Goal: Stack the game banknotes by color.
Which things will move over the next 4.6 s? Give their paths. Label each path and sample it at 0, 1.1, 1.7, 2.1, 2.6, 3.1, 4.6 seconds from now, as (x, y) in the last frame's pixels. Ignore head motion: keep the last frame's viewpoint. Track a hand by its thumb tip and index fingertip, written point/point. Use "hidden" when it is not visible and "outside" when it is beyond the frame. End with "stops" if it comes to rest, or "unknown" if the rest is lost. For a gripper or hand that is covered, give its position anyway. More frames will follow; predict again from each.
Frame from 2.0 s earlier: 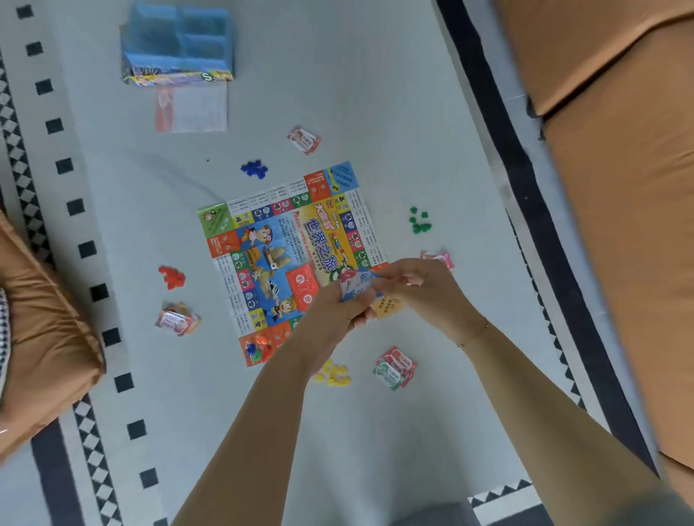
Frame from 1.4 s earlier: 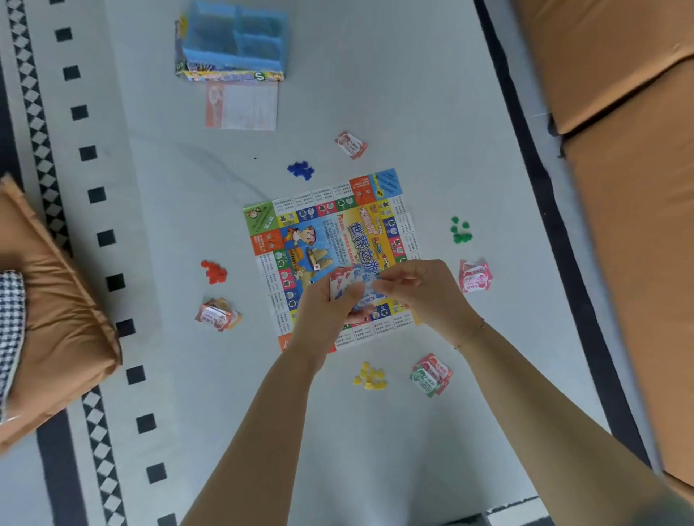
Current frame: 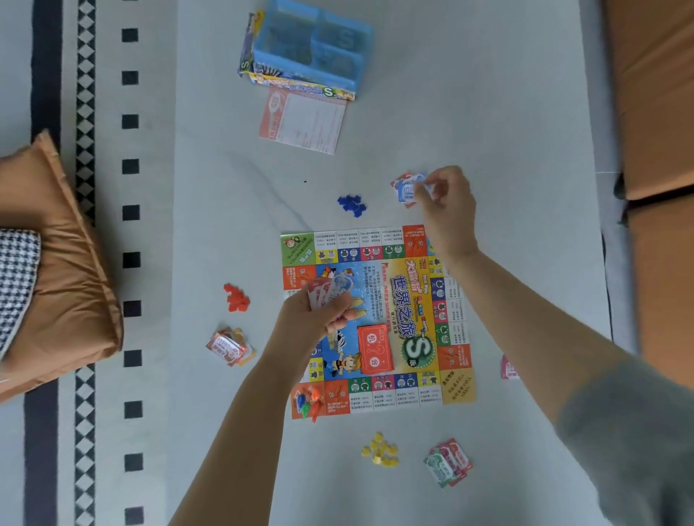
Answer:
stack of game banknotes: (327, 290) (260, 389) (172, 406) (166, 410) (252, 423) (342, 428) (504, 443)
blue game banknote: hidden (293, 375) (233, 349) (227, 348) stops
pink game banknote: hidden hidden hidden hidden (283, 410) (371, 421) (454, 472)
left hand: (349, 297)/(349, 292) (280, 388)/(286, 380) (189, 407)/(197, 403) (172, 411)/(189, 411) (266, 423)/(282, 420) (360, 431)/(366, 422) (529, 460)/(521, 445)
right hand: (415, 186)/(424, 186) (292, 373)/(291, 367) (235, 342)/(235, 341) (220, 334)/(229, 325) (273, 414)/(270, 413) (374, 424)/(369, 410) (521, 445)/(519, 437)

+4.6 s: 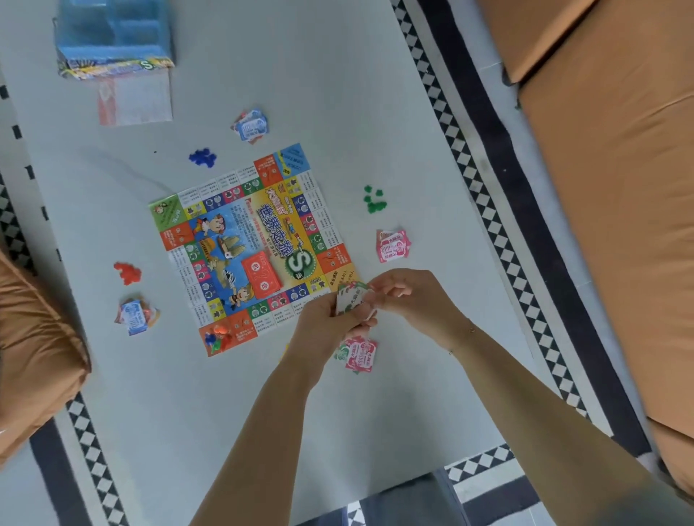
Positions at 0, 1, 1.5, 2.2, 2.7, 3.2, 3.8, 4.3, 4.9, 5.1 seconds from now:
stack of game banknotes: (352, 299) (351, 249) (345, 248) (324, 258) (285, 262) (247, 275) (230, 256) (201, 215) (201, 259) (203, 269)
green game banknote: hidden (372, 248) (393, 246) (396, 239) (391, 245) stops
pink game banknote: hidden hidden hidden hidden hidden (264, 276) (256, 259) (251, 135) stops
left hand: (371, 304)/(372, 297) (367, 256)/(370, 252) (357, 254)/(360, 255) (334, 262)/(339, 265) (297, 263)/(303, 259) (254, 271)/(267, 270) (245, 252)/(251, 253) (212, 212)/(218, 213) (207, 258)/(216, 246) (205, 269)/(222, 268)
right hand: (368, 297)/(369, 293) (381, 255)/(380, 253) (404, 240)/(407, 240) (384, 234)/(398, 223) (294, 249)/(292, 247) (264, 263)/(263, 255) (255, 249)/(257, 249) (248, 125)/(254, 129) (253, 114)/(264, 115) (229, 203)/(229, 205)

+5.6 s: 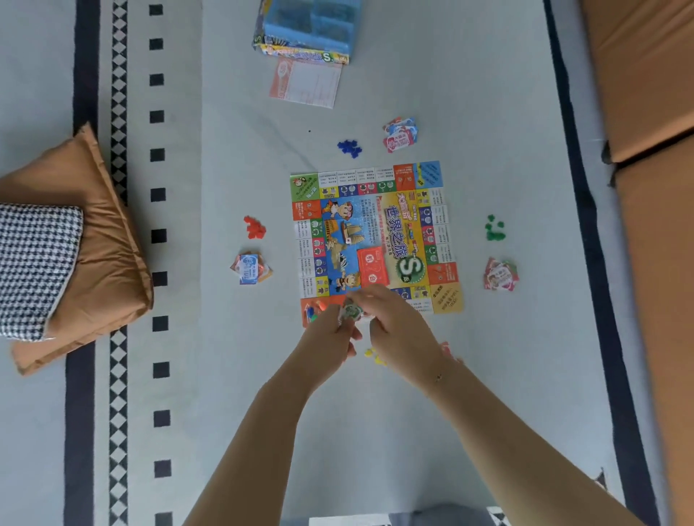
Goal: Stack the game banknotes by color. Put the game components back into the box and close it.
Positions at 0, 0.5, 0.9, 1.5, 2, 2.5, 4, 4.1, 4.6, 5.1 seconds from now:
stack of game banknotes: (350, 312) (234, 375) (218, 383) (206, 279) (213, 164) (267, 124) (254, 418) (251, 421) (251, 432) (251, 432)
left hand: (346, 315)/(356, 317) (202, 389)/(210, 398) (181, 393)/(192, 399) (167, 261)/(172, 266) (177, 129)/(187, 137) (254, 88)/(261, 93) (263, 341)/(263, 361) (267, 329)/(266, 349) (271, 193)/(276, 211) (270, 26)/(278, 35)
right hand: (379, 318)/(348, 291) (218, 385)/(214, 388) (209, 394)/(199, 396) (190, 286)/(191, 276) (195, 153)/(197, 152) (258, 108)/(259, 105) (242, 440)/(229, 448) (236, 442)/(225, 442) (261, 256)/(267, 246) (274, 100)/(280, 96)

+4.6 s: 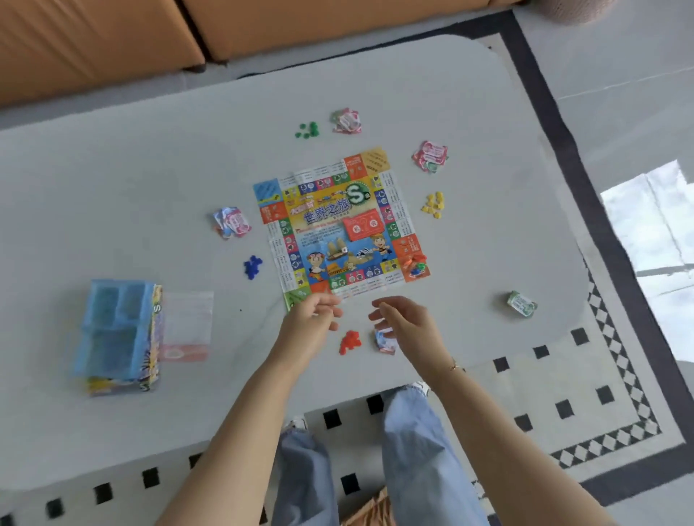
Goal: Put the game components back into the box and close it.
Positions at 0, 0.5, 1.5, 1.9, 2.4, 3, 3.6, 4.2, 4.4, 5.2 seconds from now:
blue plastic tray: (114, 329) (114, 329) (135, 340) (150, 332) (207, 345) (214, 375) (253, 459) (264, 425) (260, 434) (252, 423)
pink and white paper sheet: (185, 326) (185, 326) (158, 326) (160, 338) (212, 350) (222, 387) (279, 440) (279, 402) (276, 416) (258, 401)
yellow cardboard game box: (128, 369) (128, 369) (128, 369) (128, 369) (149, 342) (138, 339) (195, 340) (194, 325) (198, 329) (204, 331)
left hand: (324, 310)/(340, 302) (139, 361)/(147, 351) (111, 367)/(113, 355) (130, 358)/(130, 350) (181, 344)/(119, 329) (109, 325)/(141, 328) (164, 353)/(211, 330) (171, 342)/(212, 318) (168, 349)/(204, 326) (198, 373)/(178, 341)
right hand: (385, 306)/(373, 304) (221, 339)/(214, 336) (165, 303)/(169, 307) (157, 315)/(180, 310) (205, 329)/(220, 321) (214, 352)/(219, 330) (239, 414)/(238, 419) (255, 387)/(256, 406) (248, 391)/(251, 380) (242, 371)/(239, 360)

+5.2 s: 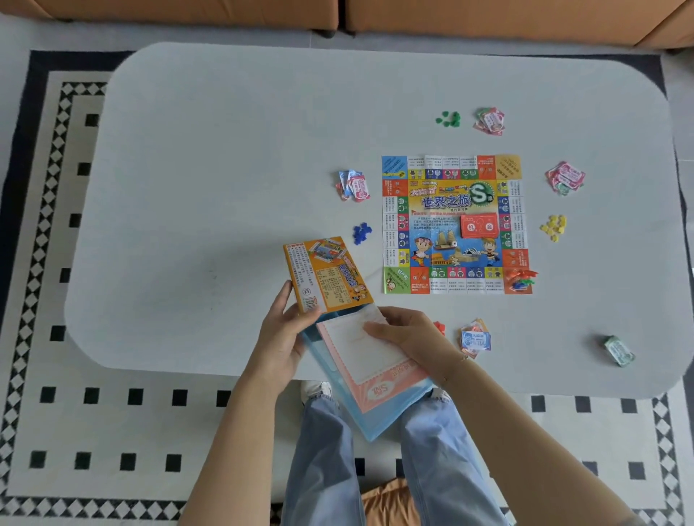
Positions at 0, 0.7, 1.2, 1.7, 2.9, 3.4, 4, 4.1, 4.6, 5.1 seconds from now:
blue plastic tray: (367, 374) (363, 368) (353, 358) (358, 348) (379, 362) (378, 347) (382, 348) (380, 344) (376, 339) (379, 344)
pink and white paper sheet: (372, 357) (376, 361) (366, 363) (365, 358) (393, 359) (389, 352) (386, 352) (383, 348) stops
yellow cardboard game box: (327, 277) (328, 273) (310, 268) (302, 269) (317, 273) (316, 271) (311, 279) (306, 284) (294, 296) (299, 294)
left hand: (323, 312)/(304, 278) (313, 315)/(305, 287) (304, 309)/(293, 288) (309, 309)/(286, 289) (318, 314)/(306, 292) (325, 319)/(314, 289) (336, 326)/(306, 307) (334, 334)/(304, 311) (323, 320)/(321, 316) (322, 322)/(324, 316)
right hand: (367, 324)/(361, 314) (374, 327)/(369, 319) (369, 330)/(365, 317) (365, 323)/(362, 309) (384, 328)/(372, 323) (383, 319)/(380, 310) (373, 317)/(376, 311) (368, 315)/(372, 303) (365, 310)/(353, 291) (360, 320)/(370, 294)

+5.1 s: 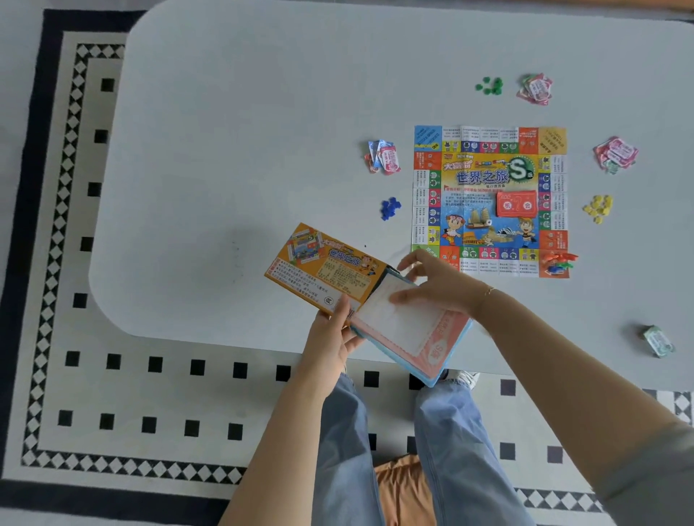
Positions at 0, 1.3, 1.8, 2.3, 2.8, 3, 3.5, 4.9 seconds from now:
blue plastic tray: (409, 323) (381, 278) (383, 273) (381, 264) (366, 262) (369, 259) hidden hidden
pink and white paper sheet: (411, 324) (384, 276) (385, 272) (373, 265) hidden hidden hidden hidden
yellow cardboard game box: (325, 269) (319, 259) (312, 276) (329, 286) (339, 285) (353, 294) (386, 330) (377, 342)
left hand: (351, 299)/(351, 292) (366, 295)/(373, 283) (340, 319)/(335, 232) (363, 318)/(333, 245) (379, 314)/(336, 246) (388, 307)/(333, 251) (362, 287)/(350, 271) (365, 278)/(372, 270)
right hand: (390, 298)/(400, 272) (410, 246)/(409, 244) (400, 239)/(398, 238) (398, 238)/(392, 229) (387, 262)/(371, 269) (393, 272)/(389, 259) (414, 254)/(400, 266) (402, 289)/(395, 286)

